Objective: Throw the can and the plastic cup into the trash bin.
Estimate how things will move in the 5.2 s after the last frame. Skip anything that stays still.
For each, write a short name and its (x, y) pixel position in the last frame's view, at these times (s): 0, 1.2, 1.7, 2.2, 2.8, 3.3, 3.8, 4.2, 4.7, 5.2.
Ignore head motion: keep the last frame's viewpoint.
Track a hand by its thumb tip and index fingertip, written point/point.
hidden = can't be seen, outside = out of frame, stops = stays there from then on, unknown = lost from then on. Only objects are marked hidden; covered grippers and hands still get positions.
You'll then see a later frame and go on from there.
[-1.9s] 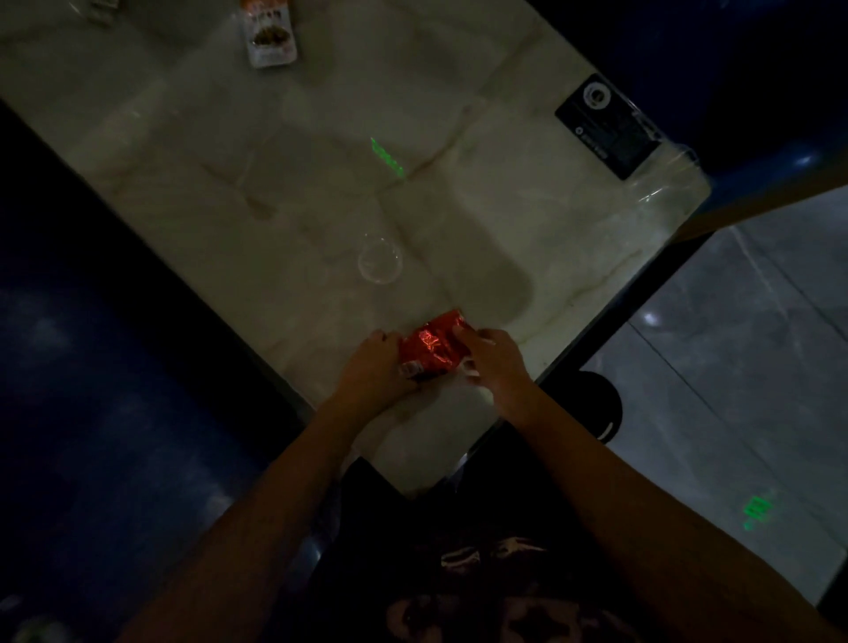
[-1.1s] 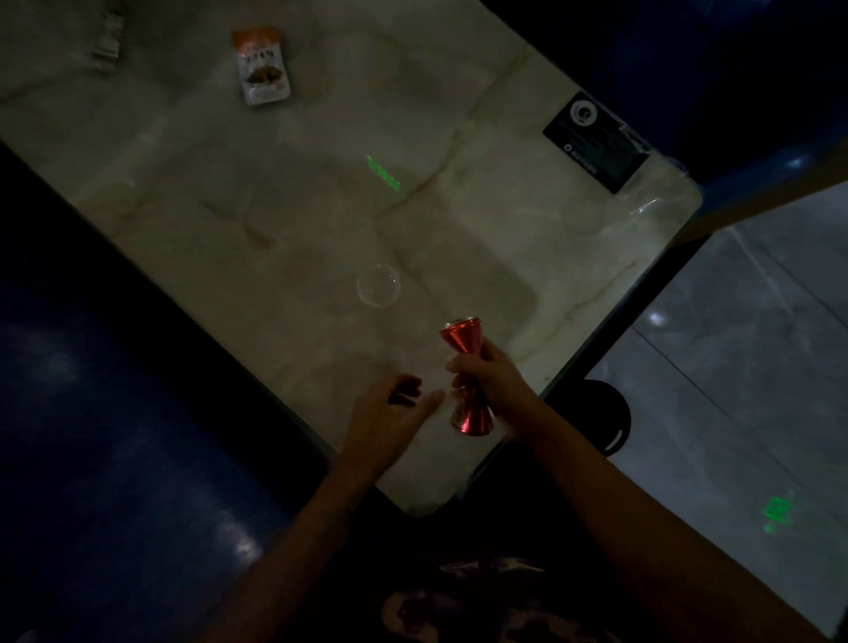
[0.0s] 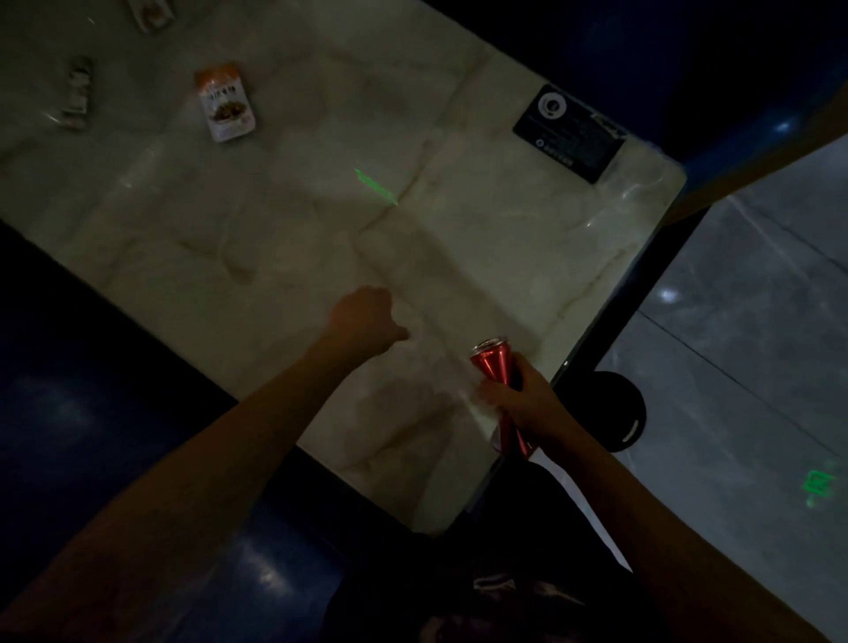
crushed red can: (504, 398) (533, 401) (577, 524) (749, 623) outside (669, 476) (633, 445) (635, 445) (631, 447) (628, 418)
clear plastic cup: (390, 318) (473, 401) (518, 485) (729, 583) (789, 532) (636, 420) (599, 414) (585, 403) hidden hidden
left hand: (406, 330)/(386, 305) (514, 415)/(478, 377) (556, 517)/(535, 485) (767, 614)/(738, 569) (834, 563)/(785, 515) (651, 427)/(640, 410) (611, 417)/(600, 406) (595, 413)/(583, 393) (598, 417)/(589, 394) (577, 433)/(589, 386)
right hand: (475, 386)/(484, 361) (531, 394)/(519, 372) (594, 539)/(579, 496) outside/(787, 596) outside (692, 460)/(680, 455) (649, 427)/(638, 426) (651, 430)/(650, 426) (648, 432)/(645, 427) (639, 411)/(633, 415)

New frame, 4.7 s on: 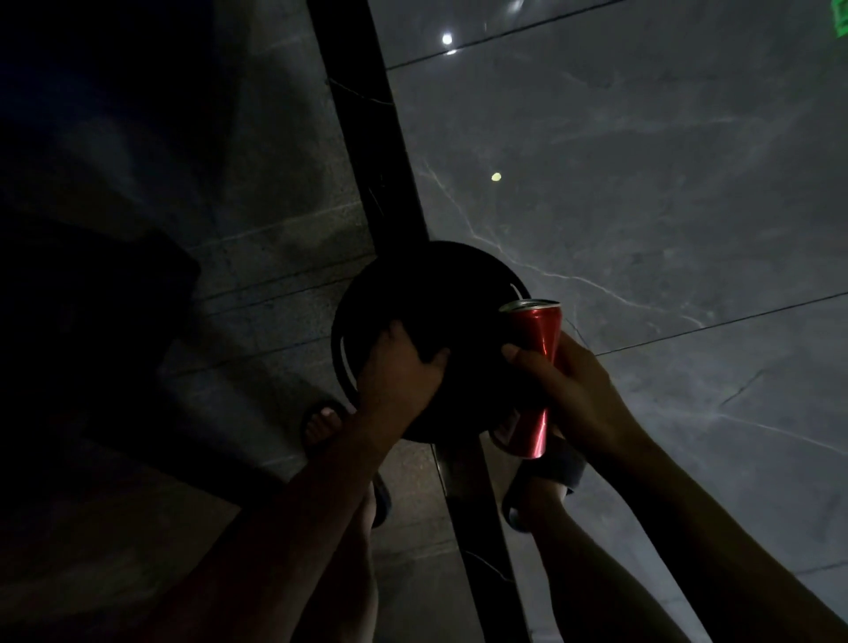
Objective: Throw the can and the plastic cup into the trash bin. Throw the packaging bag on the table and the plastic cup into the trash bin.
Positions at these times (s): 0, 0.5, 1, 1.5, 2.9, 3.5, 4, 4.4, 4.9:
crushed red can: (529, 378) (484, 310) (442, 335) (398, 331) (398, 331) (398, 331) hidden hidden hidden
left hand: (448, 350)/(406, 317) (423, 444)/(361, 335) (429, 439)/(375, 336) (425, 431)/(372, 328) unknown
right hand: (510, 348)/(504, 331) (464, 304)/(468, 318) (422, 319)/(445, 323) (469, 357)/(483, 305) unknown

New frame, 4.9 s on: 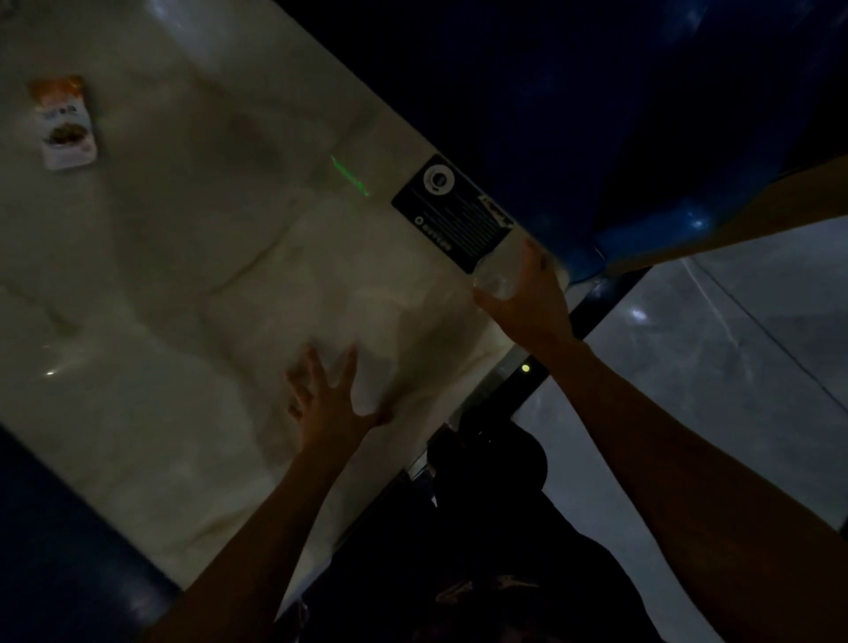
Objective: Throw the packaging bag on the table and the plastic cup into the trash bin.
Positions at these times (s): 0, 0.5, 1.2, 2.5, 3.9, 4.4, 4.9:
clear plastic cup: (502, 272) (454, 352) (263, 550) (209, 545) (36, 418) outside outside
left hand: (394, 419)/(352, 347) (413, 410)/(362, 351) (300, 558)/(269, 529) outside outside outside outside
right hand: (468, 289)/(512, 248) (460, 344)/(466, 324) (210, 567)/(252, 493) (158, 572)/(207, 522) outside/(62, 404) outside/(10, 379) outside

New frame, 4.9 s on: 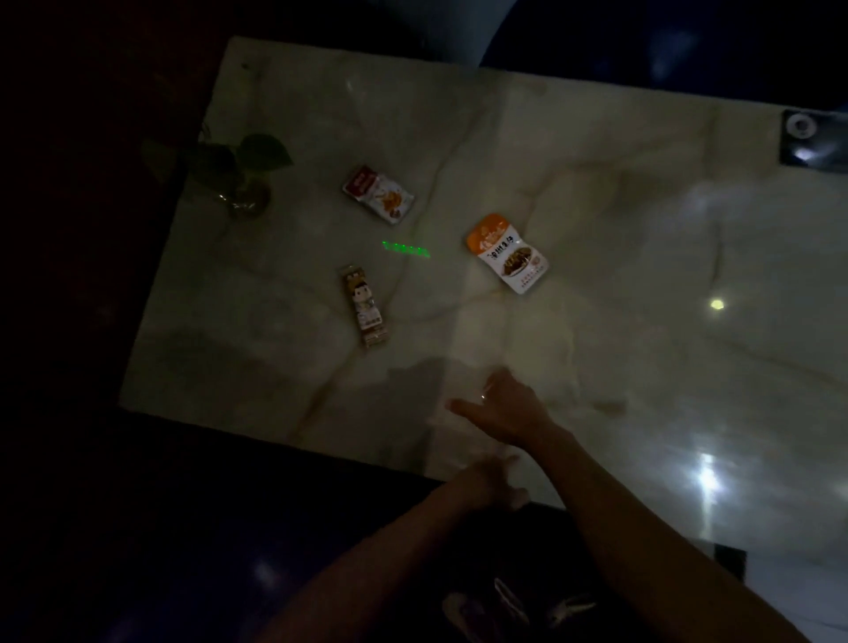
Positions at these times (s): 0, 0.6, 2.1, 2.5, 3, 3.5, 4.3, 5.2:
clear plastic cup: (488, 398) (507, 396) (538, 421) (634, 516) outside outside outside outside
orange and white snack packet: (506, 253) (506, 253) (467, 373) (592, 433) (693, 499) (765, 493) outside outside
left hand: (517, 487)/(506, 454) (474, 384)/(455, 375) (468, 369)/(476, 375) (613, 442)/(600, 454) (713, 509)/(691, 511) (782, 503)/(763, 504) outside outside
right hand: (446, 398)/(486, 387) (475, 367)/(488, 381) (561, 365)/(524, 383) (676, 464)/(623, 469) outside outside outside outside

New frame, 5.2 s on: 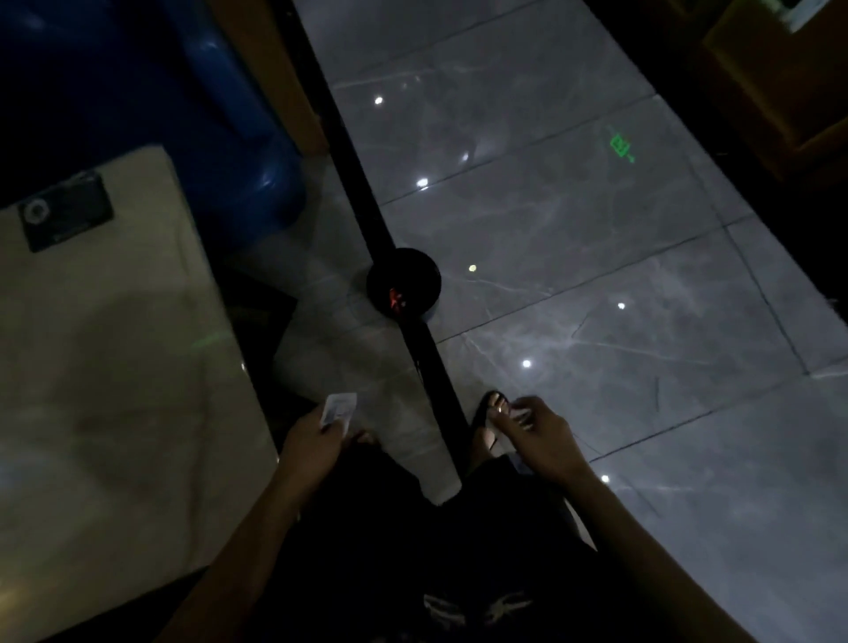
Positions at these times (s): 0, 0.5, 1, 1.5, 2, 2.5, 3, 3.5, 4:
clear plastic cup: (511, 427) (451, 302) (428, 280) (429, 283) (426, 286) (426, 283) (430, 281) (423, 274) (404, 279)
orange and white snack packet: (338, 416) (301, 368) (328, 276) (389, 298) (396, 301) (411, 293) hidden hidden hidden
left hand: (338, 421)/(344, 421) (311, 368)/(313, 374) (332, 264)/(334, 271) (388, 294)/(388, 289) (395, 298)/(392, 297) (410, 293)/(406, 291) (410, 302)/(385, 277) (410, 312)/(382, 279) (411, 314)/(383, 279)
right hand: (490, 401)/(505, 400) (420, 290)/(445, 289) (402, 280)/(424, 281) (414, 283)/(425, 280) (413, 285)/(422, 285) (414, 283)/(422, 286) (413, 282)/(424, 286) (409, 282)/(423, 267) (399, 291)/(414, 272)

